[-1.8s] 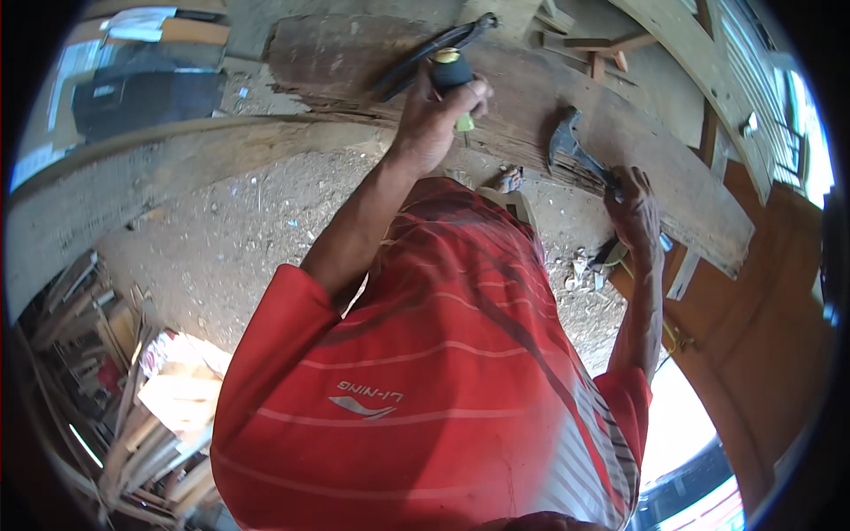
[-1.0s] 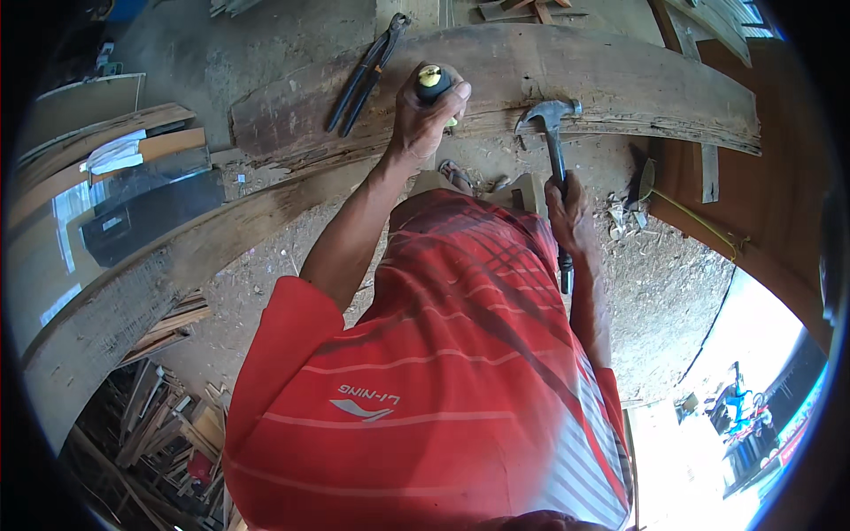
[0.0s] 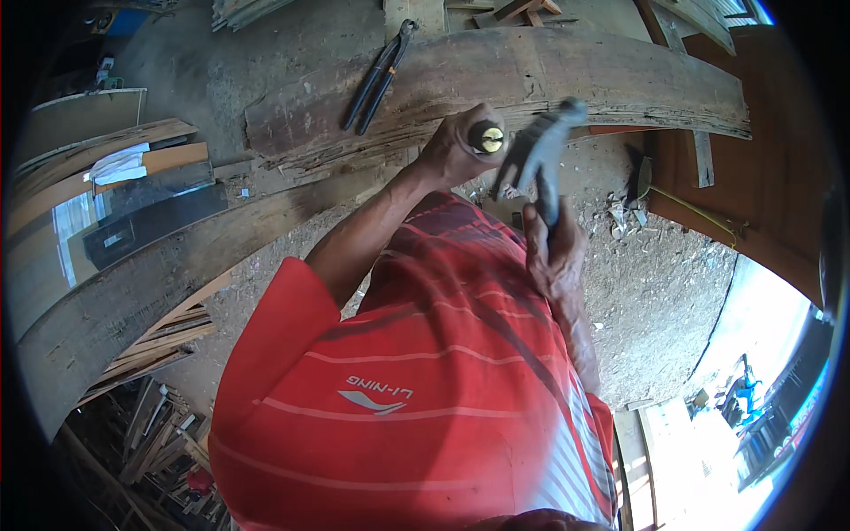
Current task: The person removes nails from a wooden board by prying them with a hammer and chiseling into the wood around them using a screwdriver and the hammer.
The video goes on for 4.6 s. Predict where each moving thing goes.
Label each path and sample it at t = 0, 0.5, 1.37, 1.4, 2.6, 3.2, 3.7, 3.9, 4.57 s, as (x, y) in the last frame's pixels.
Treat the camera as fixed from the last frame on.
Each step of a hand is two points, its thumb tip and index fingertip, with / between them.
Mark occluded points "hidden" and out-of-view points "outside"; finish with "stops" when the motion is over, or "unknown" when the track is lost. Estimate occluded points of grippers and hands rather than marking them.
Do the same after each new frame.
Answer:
claw hammer: (546, 179) (563, 237) (560, 246) (560, 247) (582, 235) (583, 231) (571, 215) (588, 232) (553, 231)
black and yellow screwdriver: (485, 138) (500, 159) (524, 158) (524, 160) (539, 148) (537, 138) (536, 133) (540, 139) (537, 156)
left hand: (504, 152)/(497, 131) (512, 177)/(507, 153) (531, 171)/(528, 152) (532, 171)/(529, 152) (544, 165)/(539, 139) (547, 153)/(537, 127) (543, 145)/(530, 123) (544, 151)/(534, 128) (537, 172)/(536, 145)
right hand: (527, 211)/(539, 208) (529, 238)/(534, 243) (538, 241)/(535, 254) (538, 240)/(535, 254) (580, 215)/(565, 228) (582, 209)/(568, 223) (561, 202)/(553, 219) (572, 206)/(560, 224) (540, 224)/(533, 241)

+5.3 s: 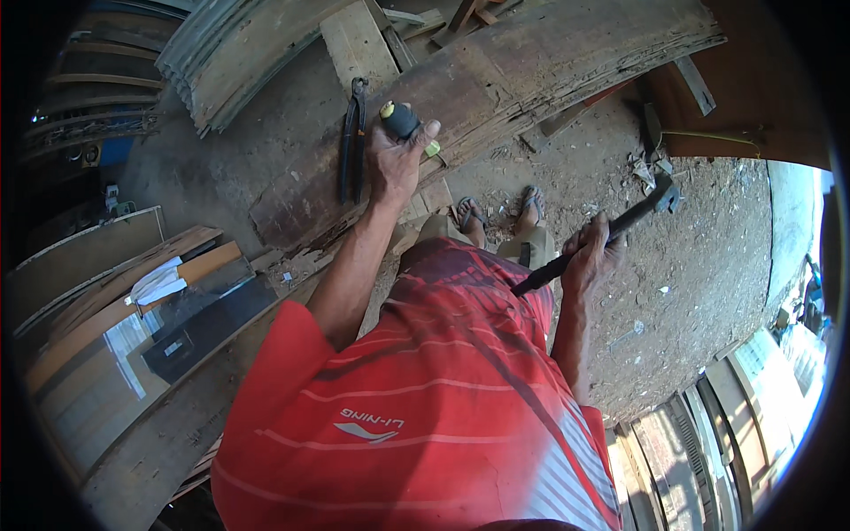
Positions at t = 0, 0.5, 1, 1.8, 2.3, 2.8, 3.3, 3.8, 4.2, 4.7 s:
claw hammer: (608, 234) (578, 220) (534, 181) (558, 168) (558, 151) (564, 148) (528, 146) (490, 124) (472, 118) (584, 103)
black and yellow screwdriver: (412, 131) (407, 156) (381, 158) (382, 177) (381, 173) (398, 164) (408, 155) (411, 151) (422, 146) (431, 149)
left hand: (437, 129)/(415, 117) (422, 155)/(399, 132) (389, 149)/(372, 135) (390, 169)/(371, 159) (399, 170)/(385, 162) (426, 157)/(414, 168) (433, 153)/(422, 160) (436, 154)/(423, 153) (446, 153)/(422, 148) (453, 155)/(428, 143)
right hand: (604, 214)/(596, 228) (568, 217)/(560, 233) (520, 187)/(526, 201) (552, 183)/(557, 195) (552, 168)/(561, 176) (555, 163)/(569, 179) (523, 174)/(548, 178) (489, 165)/(525, 159) (479, 176)/(515, 161) (526, 173)/(545, 159)

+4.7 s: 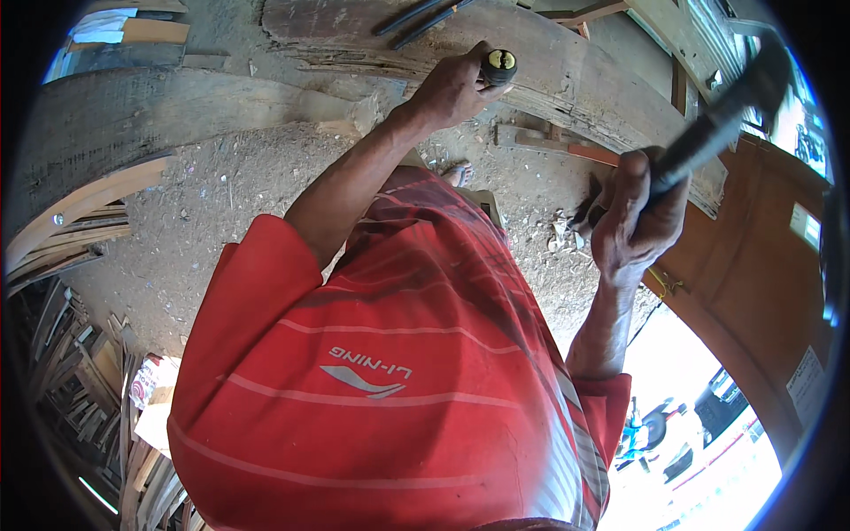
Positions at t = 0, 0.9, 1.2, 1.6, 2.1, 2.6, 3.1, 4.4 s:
claw hammer: (684, 157) (556, 165) (543, 200) (539, 214) (532, 201) (535, 209) (551, 184) (574, 196)
black and yellow screwdriver: (497, 69) (482, 72) (482, 70) (438, 94) (462, 83) (474, 49) (496, 65) (503, 97)
left hand: (508, 88)/(499, 63) (515, 90)/(492, 73) (504, 85)/(471, 76) (440, 89)/(445, 89) (473, 104)/(474, 82) (495, 66)/(486, 60) (507, 91)/(504, 74) (505, 116)/(509, 95)
right hand: (618, 151)/(620, 155) (539, 175)/(545, 189) (526, 210)/(525, 221) (522, 223)/(520, 233) (516, 215)/(518, 225) (519, 221)/(519, 232) (537, 199)/(540, 207) (548, 211)/(558, 213)

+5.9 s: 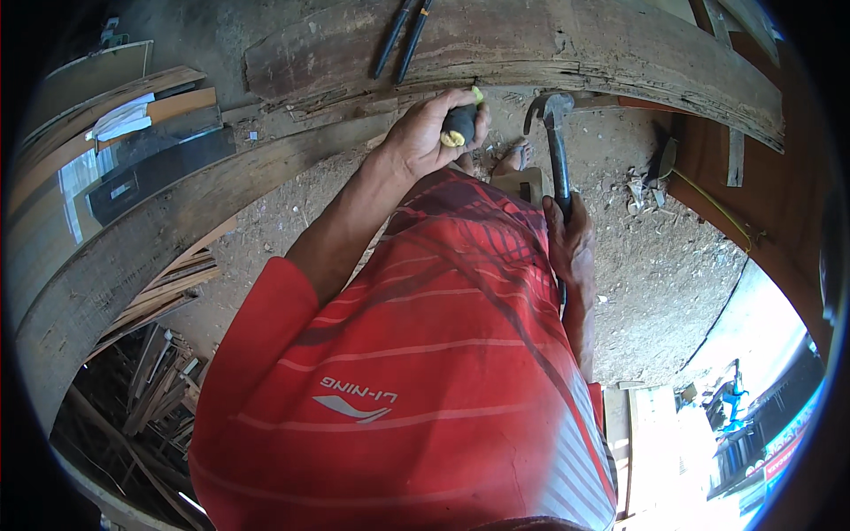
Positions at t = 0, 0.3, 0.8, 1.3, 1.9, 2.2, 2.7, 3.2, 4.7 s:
claw hammer: (560, 179) (524, 209) (512, 189) (584, 167) (571, 158) (555, 220) (541, 185) (580, 188) (521, 132)
black and yellow screwdriver: (464, 119) (470, 123) (470, 114) (473, 126) (488, 128) (490, 134) (487, 126) (491, 133) hidden
left hand: (468, 91)/(490, 93) (473, 88)/(500, 91) (475, 90)/(499, 95) (491, 111)/(492, 116) (500, 102)/(505, 112) (499, 104)/(507, 115) (502, 107)/(510, 120) (505, 115)/(506, 123) (370, 34)/(357, 27)
right hand: (548, 199)/(558, 209) (530, 218)/(542, 204) (529, 215)/(541, 212) (577, 199)/(586, 207) (577, 191)/(585, 197) (562, 217)/(573, 205) (554, 208)/(564, 200) (571, 207)/(580, 213) (529, 150)/(539, 144)

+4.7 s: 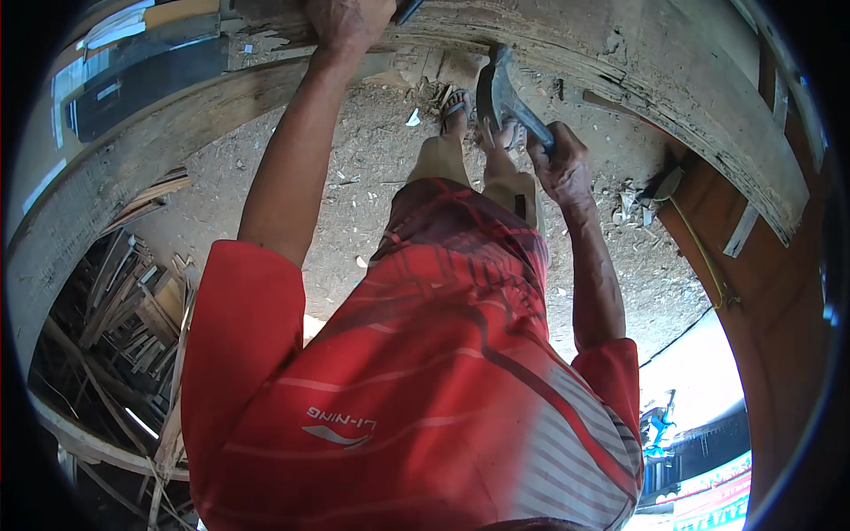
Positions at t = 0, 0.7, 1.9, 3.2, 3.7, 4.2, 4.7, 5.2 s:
claw hammer: (529, 119) (526, 123) (576, 114) (586, 143) (560, 133) (546, 106) (589, 167) (612, 213)
left hand: outside outside outside outside outside outside outside (491, 50)/(507, 41)
right hand: (532, 142)/(545, 138) (535, 126)/(547, 128) (558, 144)/(566, 159) (542, 160)/(555, 162) (524, 134)/(537, 139) (528, 126)/(543, 136) (568, 183)/(574, 194) (598, 223)/(600, 231)

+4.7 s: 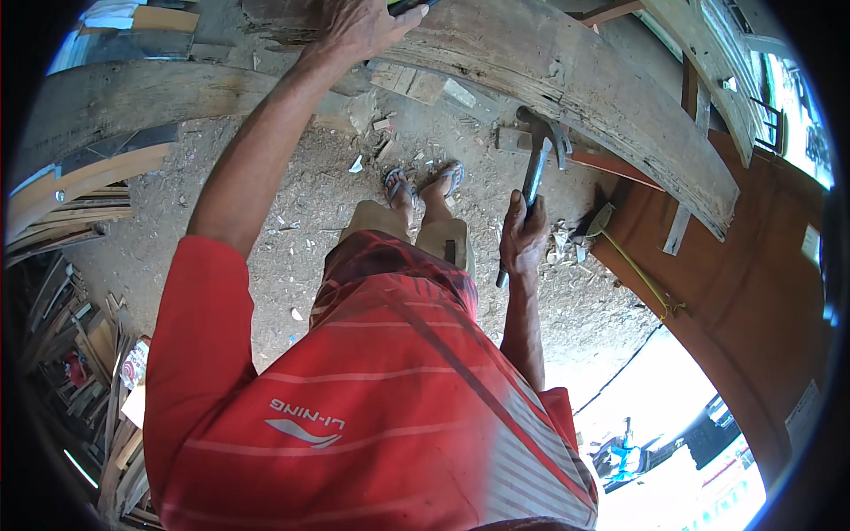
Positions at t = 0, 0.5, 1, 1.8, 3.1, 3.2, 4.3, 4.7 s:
claw hammer: (533, 181) (556, 222) (554, 215) (544, 169) (548, 155) (548, 155) (518, 186) (509, 199)
black and yellow screwdriver: hidden (389, 3) (389, 3) (389, 3) (428, 80) (433, 80) (464, 118) (463, 124)
left hand: (409, 4)/outside (455, 76)/(467, 72) (464, 89)/(464, 88) (397, 59)/(372, 26) (433, 89)/(422, 63) (439, 88)/(427, 62) (486, 122)/(481, 99) (484, 125)/(478, 100)
right hand: (515, 194)/(520, 208) (544, 230)/(545, 242) (541, 225)/(548, 232) (532, 180)/(541, 193) (537, 166)/(541, 177) (537, 166)/(542, 177) (535, 194)/(544, 182) (528, 204)/(533, 190)

